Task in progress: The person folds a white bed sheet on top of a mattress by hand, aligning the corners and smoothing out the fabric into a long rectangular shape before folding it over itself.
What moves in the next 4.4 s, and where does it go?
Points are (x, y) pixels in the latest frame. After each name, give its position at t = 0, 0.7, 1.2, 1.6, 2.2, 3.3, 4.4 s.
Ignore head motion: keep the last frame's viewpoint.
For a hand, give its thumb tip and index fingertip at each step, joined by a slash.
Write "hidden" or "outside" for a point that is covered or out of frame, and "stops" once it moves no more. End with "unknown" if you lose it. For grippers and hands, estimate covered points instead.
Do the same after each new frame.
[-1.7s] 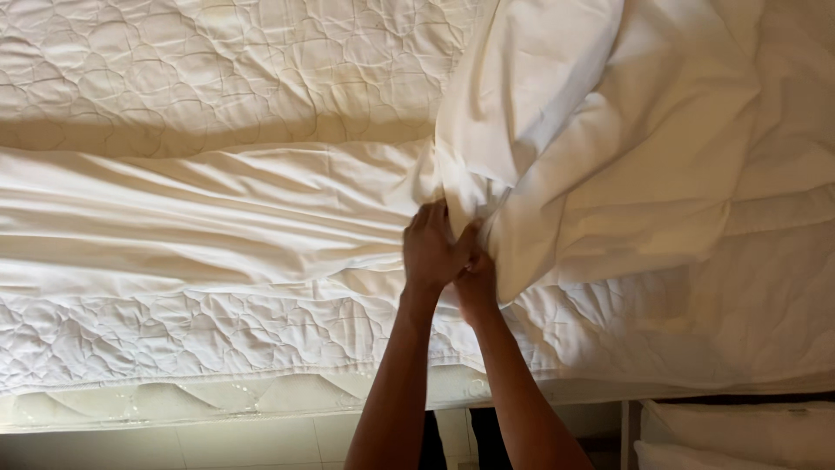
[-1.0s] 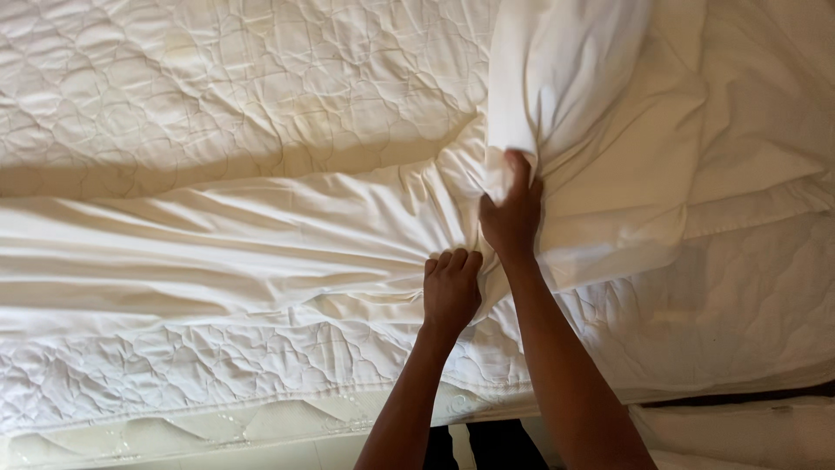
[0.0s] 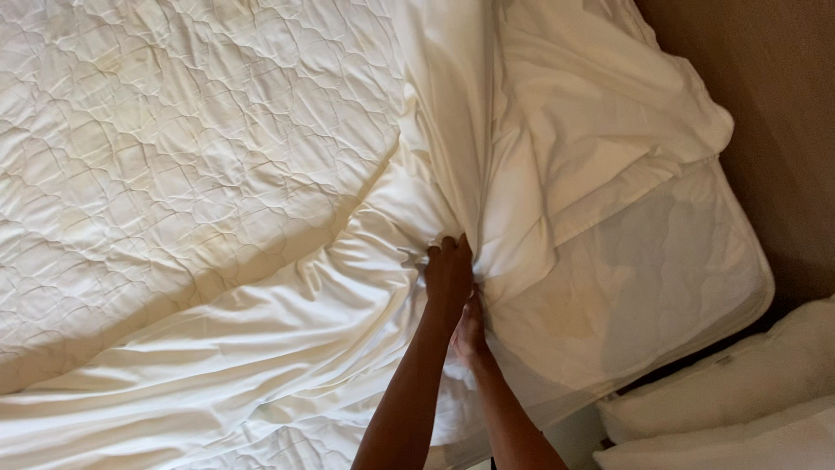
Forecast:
white bed sheet: (411, 242) (458, 191) (488, 184) (506, 187) (511, 200) (425, 218) (371, 234)
left hand: (465, 265)/(461, 241) (531, 229)/(512, 226) (556, 207)/(554, 186) (563, 241)/(566, 229) (437, 172)/(419, 165) (469, 275)/(475, 253) (344, 213)/(305, 217)
right hand: (465, 296)/(466, 277) (554, 187)/(536, 211) (596, 147)/(590, 153) (631, 165)/(642, 163) (676, 173)/(652, 203) (566, 258)/(581, 259) (464, 120)/(464, 117)

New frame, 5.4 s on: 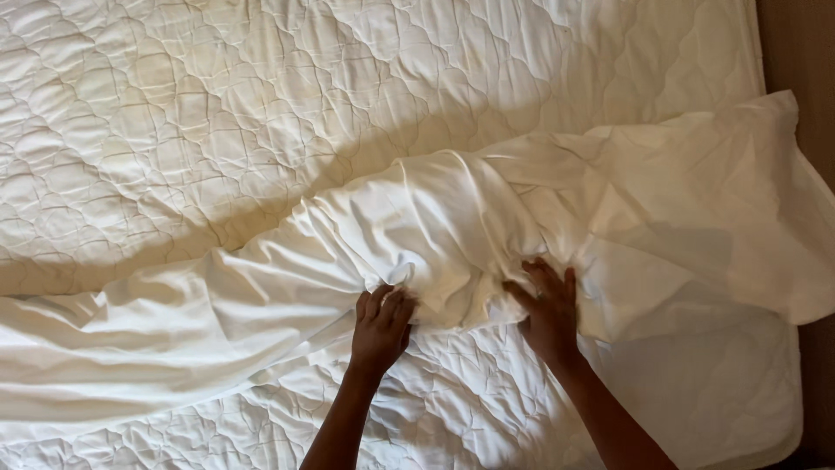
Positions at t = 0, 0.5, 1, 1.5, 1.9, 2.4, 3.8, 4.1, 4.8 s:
white bed sheet: (398, 255) (363, 275) (270, 298) (235, 292) (263, 287) (333, 280) (235, 301) (187, 304) (158, 313)
left hand: (411, 313)/(414, 300) (380, 340)/(389, 320) (212, 266)/(205, 261) (203, 273)/(173, 250) (268, 359)/(257, 330) (322, 367)/(294, 350) (243, 375)/(219, 352) (174, 387)/(182, 377) (101, 302)/(112, 283)
right hand: (518, 307)/(506, 285) (510, 337)/(503, 301) (281, 255)/(263, 211) (283, 290)/(284, 241) (306, 344)/(297, 287) (438, 336)/(442, 297) (336, 376)/(342, 372) (304, 345)/(293, 334) (189, 249)/(208, 233)

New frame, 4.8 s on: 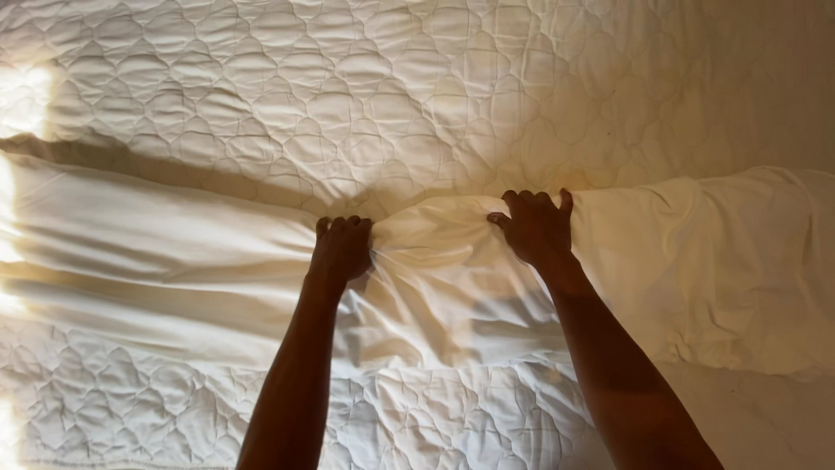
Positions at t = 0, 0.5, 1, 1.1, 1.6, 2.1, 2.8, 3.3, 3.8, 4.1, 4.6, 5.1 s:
white bed sheet: (424, 274) (426, 259) (401, 255) (395, 250) (320, 245) (296, 253) (308, 245) (248, 260) (215, 247) (229, 243) (195, 242) (160, 255)
left hand: (359, 250)/(367, 233) (367, 228)/(361, 208) (369, 228)/(364, 203) (370, 227)/(367, 205) (278, 182)/(268, 168) (245, 272)/(239, 239) (268, 332)/(248, 293) (145, 198)/(125, 160) (112, 193)/(82, 159) (121, 227)/(100, 194) (130, 278)/(108, 242) (80, 319)/(86, 307)
right hand: (495, 215)/(507, 203) (499, 198)/(505, 179) (474, 207)/(496, 180) (454, 199)/(485, 176) (382, 187)/(387, 178) (320, 268)/(345, 219) (256, 295)/(290, 289) (218, 205)/(241, 184) (167, 196)/(185, 166) (155, 251)/(177, 207) (138, 283)/(161, 246) (117, 294)/(145, 292)

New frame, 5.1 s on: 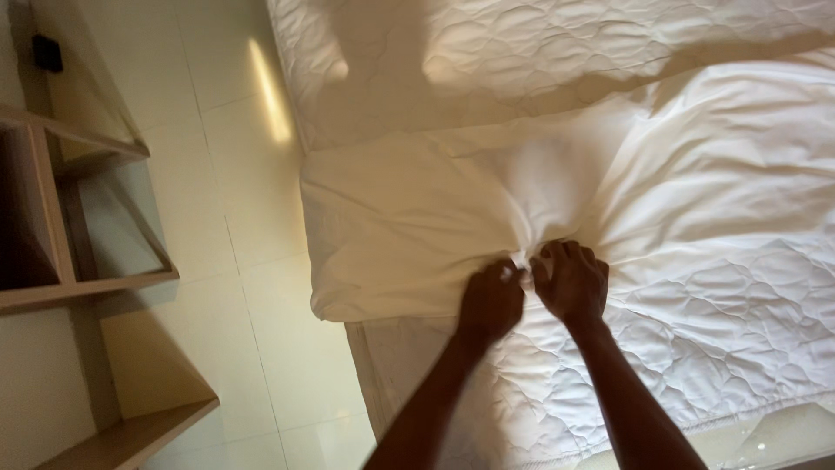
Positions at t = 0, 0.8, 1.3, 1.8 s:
white bed sheet: (613, 196) (570, 181) (550, 186) (537, 205)
left hand: (520, 291)/(520, 279) (339, 181)/(309, 162) (385, 318)/(361, 288) (361, 340)/(354, 325)
right hand: (529, 262)/(545, 256) (455, 165)/(459, 124) (429, 298)/(417, 257) (450, 328)/(431, 299)

